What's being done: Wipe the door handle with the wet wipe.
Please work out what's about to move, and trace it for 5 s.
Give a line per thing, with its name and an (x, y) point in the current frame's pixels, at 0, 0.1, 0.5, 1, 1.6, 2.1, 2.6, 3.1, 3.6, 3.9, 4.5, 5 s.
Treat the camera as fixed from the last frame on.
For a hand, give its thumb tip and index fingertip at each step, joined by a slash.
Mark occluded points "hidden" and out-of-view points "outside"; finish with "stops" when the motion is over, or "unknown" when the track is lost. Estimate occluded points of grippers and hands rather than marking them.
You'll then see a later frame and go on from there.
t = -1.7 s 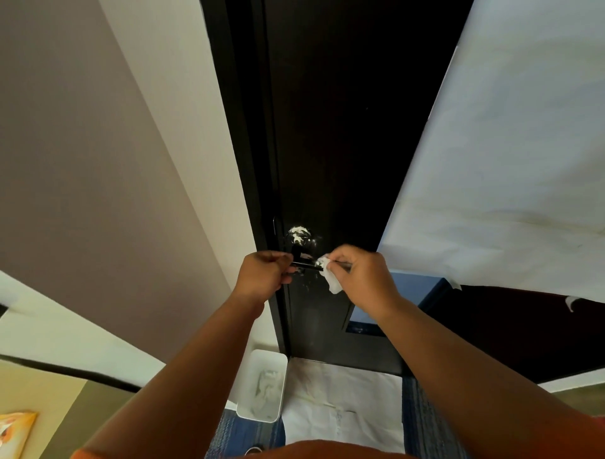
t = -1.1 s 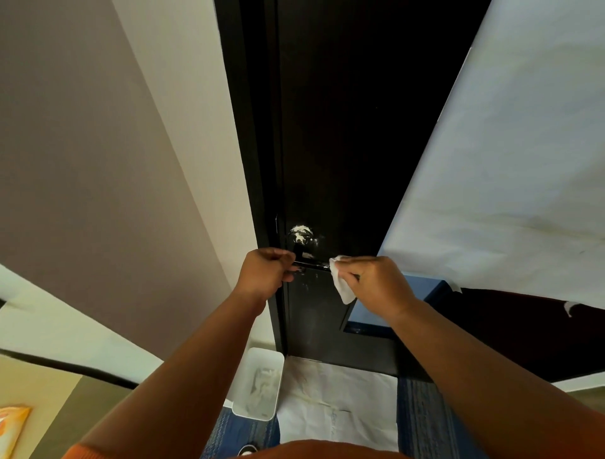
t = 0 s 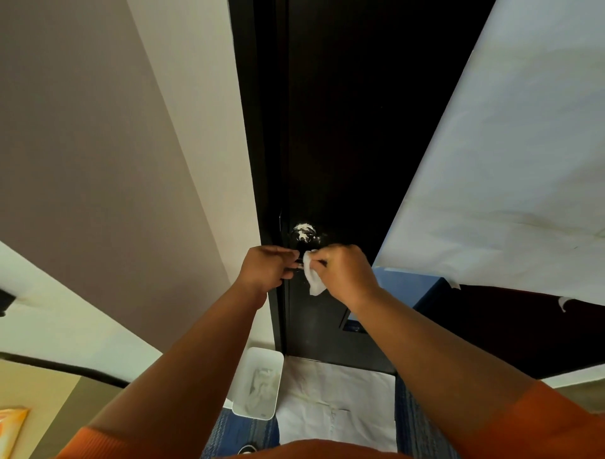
white wet wipe: (313, 273) (327, 274) (296, 272) (342, 278) (359, 281) (343, 282) (347, 283) (320, 293) (305, 310) (286, 280) (297, 246) (302, 230)
left hand: (295, 252)/(298, 254) (296, 251)/(296, 253) (286, 243)/(293, 257) (296, 252)/(297, 255) (296, 252)/(297, 255) (297, 252)/(297, 255) (297, 251)/(297, 255) (292, 266)/(297, 265) (303, 283)/(309, 290) (274, 264)/(279, 268) (301, 239)/(301, 243) (308, 237)/(310, 237)
right hand: (315, 261)/(310, 265) (330, 266)/(326, 261) (294, 260)/(301, 257) (342, 271)/(342, 259) (354, 267)/(353, 263) (338, 265)/(337, 259) (359, 274)/(364, 275) (328, 282)/(328, 279) (305, 286)/(297, 288) (328, 266)/(317, 258) (343, 268)/(334, 261) (344, 271)/(336, 265)

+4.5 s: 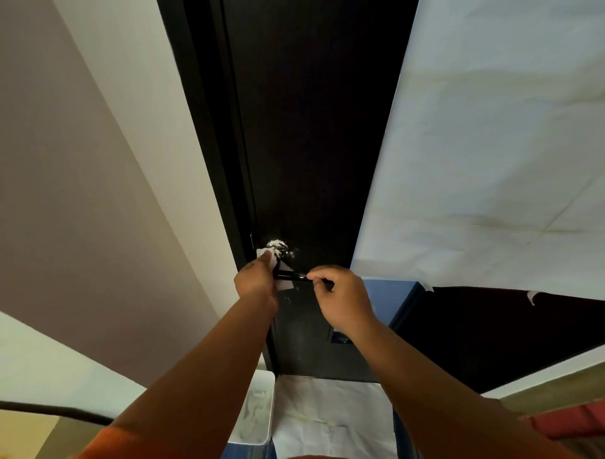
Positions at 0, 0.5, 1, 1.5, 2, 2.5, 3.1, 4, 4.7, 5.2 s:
white wet wipe: (271, 262) (275, 246) (271, 251) (269, 249) (275, 247) (276, 264) (288, 263) (278, 249) (288, 261) (275, 249)

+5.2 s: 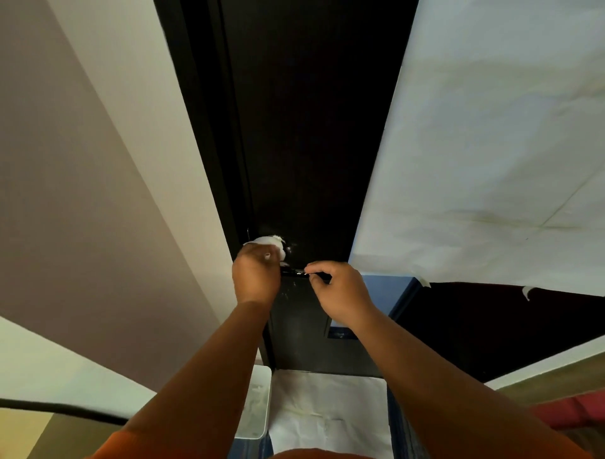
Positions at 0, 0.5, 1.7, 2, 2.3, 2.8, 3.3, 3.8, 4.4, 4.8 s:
white wet wipe: (270, 244) (254, 258) (277, 278) (275, 278) (277, 280) (279, 281) (280, 281) (280, 280) (277, 283) (275, 286)
left hand: (275, 253)/(280, 253) (260, 264)/(262, 271) (265, 266)/(271, 262) (266, 265)/(268, 270) (266, 264)/(266, 274) (267, 264)/(267, 272) (267, 265)/(268, 271) stops
right hand: (313, 274)/(304, 267) (314, 276)/(306, 266) (281, 272)/(270, 262) (296, 260)/(274, 251) (300, 267)/(274, 260) (290, 264)/(270, 260) (289, 263)/(272, 261) (287, 266)/(275, 262) (284, 266)/(270, 261) (280, 266)/(268, 260)

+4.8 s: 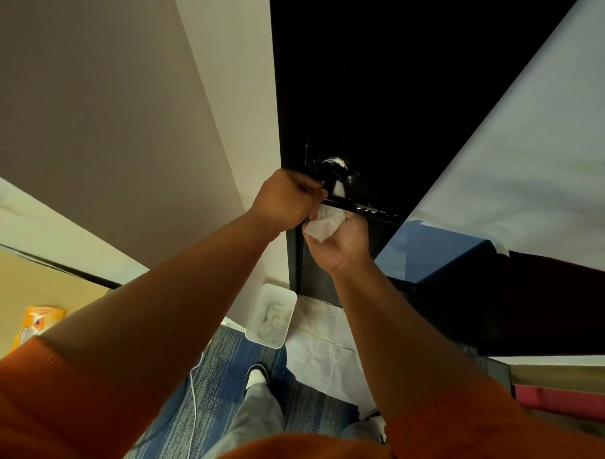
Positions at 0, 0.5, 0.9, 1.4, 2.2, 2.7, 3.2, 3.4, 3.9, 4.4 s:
white wet wipe: (328, 218) (408, 232) (360, 177) (332, 173) (354, 188) (340, 175) (343, 185) (333, 169) (369, 197) (344, 170)
left hand: (323, 190)/(326, 194) (317, 186)/(321, 196) (334, 187)/(328, 183) stops
right hand: (337, 197)/(326, 186) (415, 214)/(409, 209) (363, 181)/(364, 169) (340, 174)/(336, 178) (364, 176)/(361, 179) (351, 169)/(348, 173) (354, 165)/(348, 177) (345, 160)/(338, 171) (382, 188)/(379, 201) (347, 177)/(343, 174)

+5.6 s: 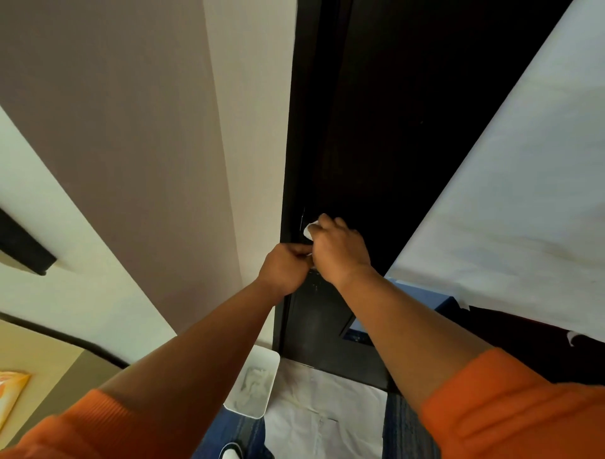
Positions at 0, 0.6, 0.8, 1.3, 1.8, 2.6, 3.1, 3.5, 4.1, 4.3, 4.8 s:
white wet wipe: (311, 230) (313, 229) (322, 228) (357, 253) (296, 247) (310, 237) (308, 231) (312, 230) (322, 224) (317, 225) (339, 231)
left hand: (312, 259)/(320, 252) (307, 259)/(313, 257) (308, 258)/(312, 255) (299, 259)/(309, 254) (288, 246)/(294, 245) (309, 236)/(312, 236) (308, 231)/(310, 235) (314, 236)/(310, 231) (322, 239)/(328, 234) (316, 231)/(316, 227) (334, 250)/(342, 243)
right hand: (318, 253)/(311, 225) (326, 245)/(312, 225) (330, 245)/(317, 223) (365, 248)/(358, 239) (323, 243)/(326, 211) (342, 256)/(335, 256) (340, 258)/(335, 259) (339, 259)/(334, 261) (339, 259)/(336, 265) stops

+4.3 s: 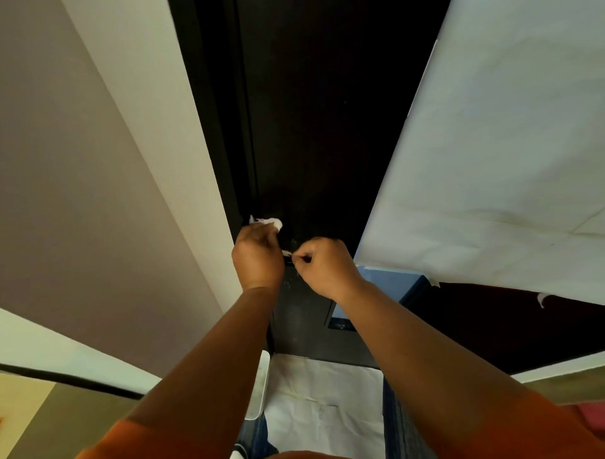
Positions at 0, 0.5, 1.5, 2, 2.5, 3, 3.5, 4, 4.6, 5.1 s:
white wet wipe: (269, 223) (294, 226) (262, 228) (264, 236) (288, 247) (292, 240) (258, 246) (290, 240) (292, 243) (258, 234)
left hand: (268, 230)/(269, 225) (292, 247)/(298, 238) (260, 238)/(265, 234) (272, 237)/(273, 240) (274, 241)/(289, 238) (276, 246)/(287, 238) (254, 250)/(259, 247) (274, 248)/(282, 240) (276, 250)/(282, 240) (252, 237)/(255, 232)
right hand: (296, 256)/(294, 263) (297, 257)/(295, 265) (297, 255)/(294, 261) (297, 256)/(295, 261) (298, 258)/(294, 259) (298, 258)/(295, 253) (306, 255)/(301, 255) (304, 255)/(300, 257) (304, 256)/(300, 257) (307, 251)/(303, 247)

